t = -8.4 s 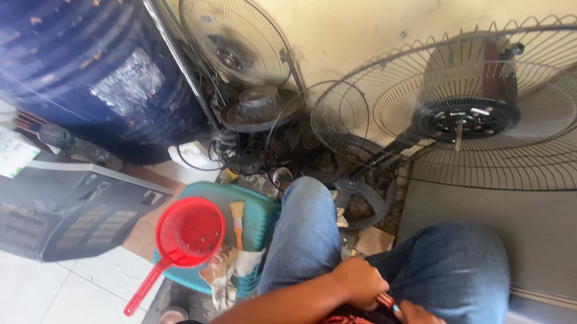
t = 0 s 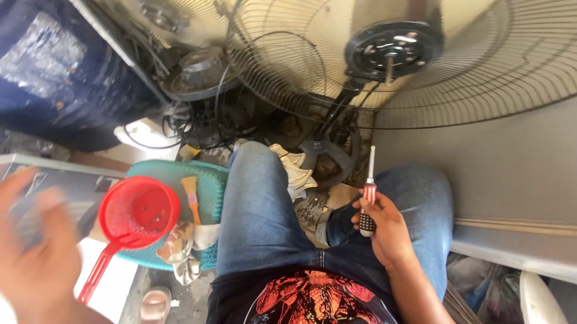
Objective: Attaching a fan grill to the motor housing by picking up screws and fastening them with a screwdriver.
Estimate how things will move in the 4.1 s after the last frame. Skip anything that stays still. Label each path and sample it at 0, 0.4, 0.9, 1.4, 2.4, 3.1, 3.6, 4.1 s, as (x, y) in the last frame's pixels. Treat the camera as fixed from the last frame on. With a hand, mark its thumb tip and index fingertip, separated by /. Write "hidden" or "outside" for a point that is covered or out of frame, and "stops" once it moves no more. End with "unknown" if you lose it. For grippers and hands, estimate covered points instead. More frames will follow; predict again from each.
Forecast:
screwdriver with stars-and-stripes handle: (369, 198) (367, 194) (368, 192) (367, 191) (368, 191) (364, 190) (361, 191) (359, 190)
left hand: (43, 192)/(34, 175) (106, 216)/(117, 211) (130, 218)/(147, 205) (134, 221)/(145, 219) (136, 222)/(149, 215) (139, 224)/(145, 217) (155, 219)/(162, 211) (133, 222)/(141, 216)
right hand: (364, 200)/(359, 192) (364, 198)/(358, 190) (364, 197)/(358, 189) (363, 196)/(359, 189) (363, 194)/(360, 189) (358, 194)/(358, 187) (355, 195)/(355, 188) (352, 196)/(353, 187)

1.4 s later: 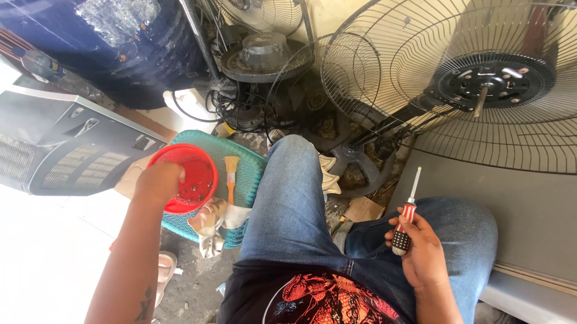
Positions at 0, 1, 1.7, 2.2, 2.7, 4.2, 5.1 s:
screwdriver with stars-and-stripes handle: (408, 214) (408, 215) (404, 212) (401, 213) (398, 211) (395, 211) (392, 211)
left hand: (170, 185)/(180, 185) (173, 186)/(185, 183) (173, 189)/(180, 183) (189, 188)/(197, 182) (169, 185)/(177, 182) (193, 192)/(200, 192) (189, 184)/(195, 186)
right hand: (403, 219)/(398, 210) (403, 217)/(400, 210) (396, 214)/(397, 207) (393, 215)/(394, 208) (390, 215)/(392, 206) (387, 217)/(390, 208) (384, 216)/(386, 206)

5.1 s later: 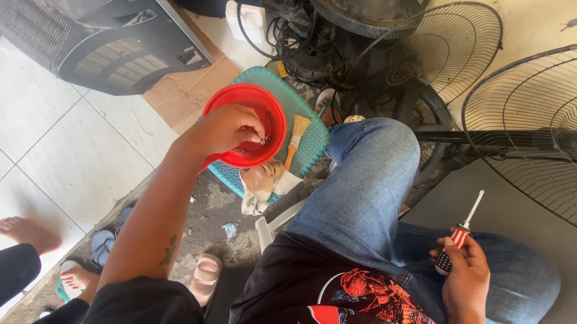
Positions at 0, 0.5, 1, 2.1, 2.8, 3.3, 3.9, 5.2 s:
screwdriver with stars-and-stripes handle: (458, 238) (456, 236) (452, 234) (451, 233) (447, 232) (447, 232) (450, 232) (444, 230)
left hand: (257, 136)/(262, 141) (245, 131)/(248, 130) (240, 110)/(253, 116) (245, 130)/(248, 140) (229, 133)/(235, 134) (228, 130)/(239, 132) (238, 132)/(246, 138) (263, 118)/(256, 124)
right hand: (448, 239)/(451, 229) (447, 238)/(450, 229) (443, 237)/(446, 231) (441, 236)/(446, 228) (439, 235)/(444, 228) (439, 236)/(444, 228) (440, 236)/(446, 228) (435, 233)/(441, 226)

